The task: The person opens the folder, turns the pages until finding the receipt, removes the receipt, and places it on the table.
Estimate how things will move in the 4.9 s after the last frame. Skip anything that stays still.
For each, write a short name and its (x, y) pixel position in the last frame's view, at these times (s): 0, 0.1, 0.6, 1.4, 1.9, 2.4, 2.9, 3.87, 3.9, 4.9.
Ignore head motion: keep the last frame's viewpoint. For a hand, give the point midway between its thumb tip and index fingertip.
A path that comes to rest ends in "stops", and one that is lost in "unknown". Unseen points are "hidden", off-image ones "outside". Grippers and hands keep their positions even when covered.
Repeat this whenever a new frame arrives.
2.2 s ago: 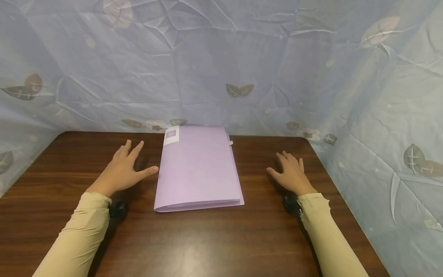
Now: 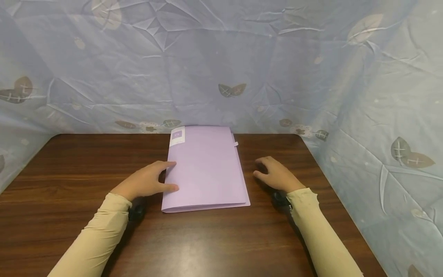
purple folder: (206, 168) (207, 168) (209, 172) (214, 178) (216, 178) (216, 177) (215, 176) (213, 170) stops
left hand: (176, 175) (177, 176) (180, 180) (186, 186) (188, 183) (221, 205) (227, 208) (237, 198) (238, 198) (249, 192)
right hand: (254, 167) (254, 167) (248, 168) (244, 175) (245, 177) (244, 178) (244, 177) (245, 176) (245, 176) (249, 175)

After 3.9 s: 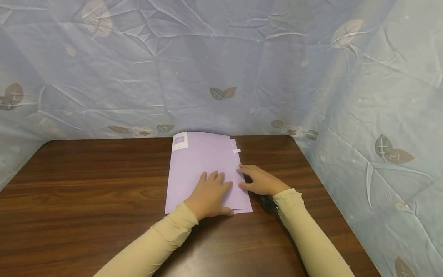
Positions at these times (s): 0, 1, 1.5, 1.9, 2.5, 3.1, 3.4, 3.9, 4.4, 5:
purple folder: (207, 172) (207, 171) (206, 170) (206, 167) (206, 167) (207, 165) (206, 163) (206, 162) (203, 160) (199, 159)
left hand: (231, 198) (242, 192) (241, 190) (240, 186) (235, 187) (236, 184) (235, 182) (233, 180) (233, 177) (231, 176)

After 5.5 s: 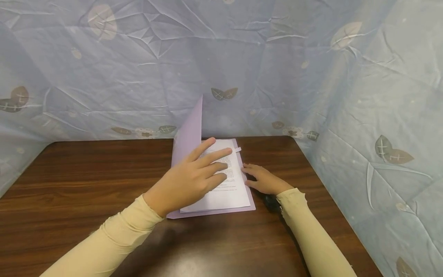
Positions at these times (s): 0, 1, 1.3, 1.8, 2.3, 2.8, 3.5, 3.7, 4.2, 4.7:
purple folder: (190, 158) (171, 171) (170, 174) (168, 177) (168, 179) (169, 179) (182, 183) stops
left hand: (218, 171) (150, 173) (142, 181) (145, 186) (148, 187) (150, 188) (163, 196) (165, 196) (156, 188) (156, 190)
right hand: (243, 175) (243, 174) (243, 175) (243, 175) (243, 175) (244, 175) (256, 174) stops

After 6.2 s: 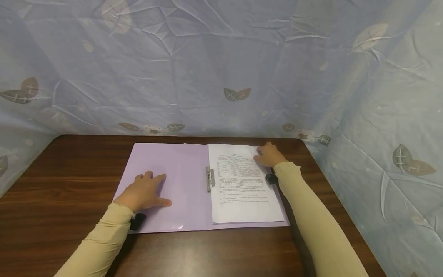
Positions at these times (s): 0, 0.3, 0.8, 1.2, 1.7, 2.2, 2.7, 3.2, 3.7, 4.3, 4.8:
white printed pages: (241, 182) (241, 182) (243, 183) (242, 184) (245, 189) (248, 185) (251, 183) stops
right hand: (256, 154) (255, 153) (259, 151) (261, 150) (259, 153) (265, 165) (266, 167) (267, 165) (269, 165) (271, 167) (271, 169)

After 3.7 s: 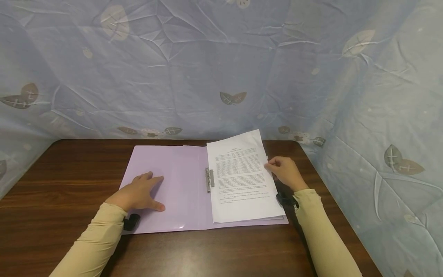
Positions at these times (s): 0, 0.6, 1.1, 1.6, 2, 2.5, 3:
right hand: (265, 166) (267, 169) (267, 170) (268, 167) (269, 165) (266, 158) (260, 152)

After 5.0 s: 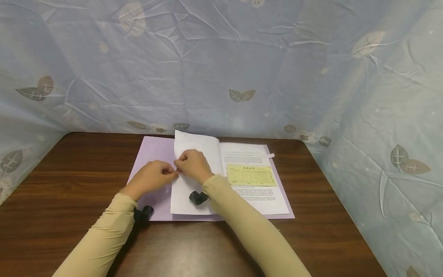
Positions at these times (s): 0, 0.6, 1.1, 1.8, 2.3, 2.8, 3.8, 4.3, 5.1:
white printed pages: (197, 174) (195, 176) (194, 177) (194, 178) (195, 179) (195, 179) (188, 181) stops
left hand: (175, 177) (168, 177) (166, 181) (166, 185) (167, 184) (175, 180) (168, 186) stops
right hand: (177, 164) (219, 166) (266, 168) (266, 171) (265, 171) (265, 172) (264, 169) (261, 167) (260, 170)

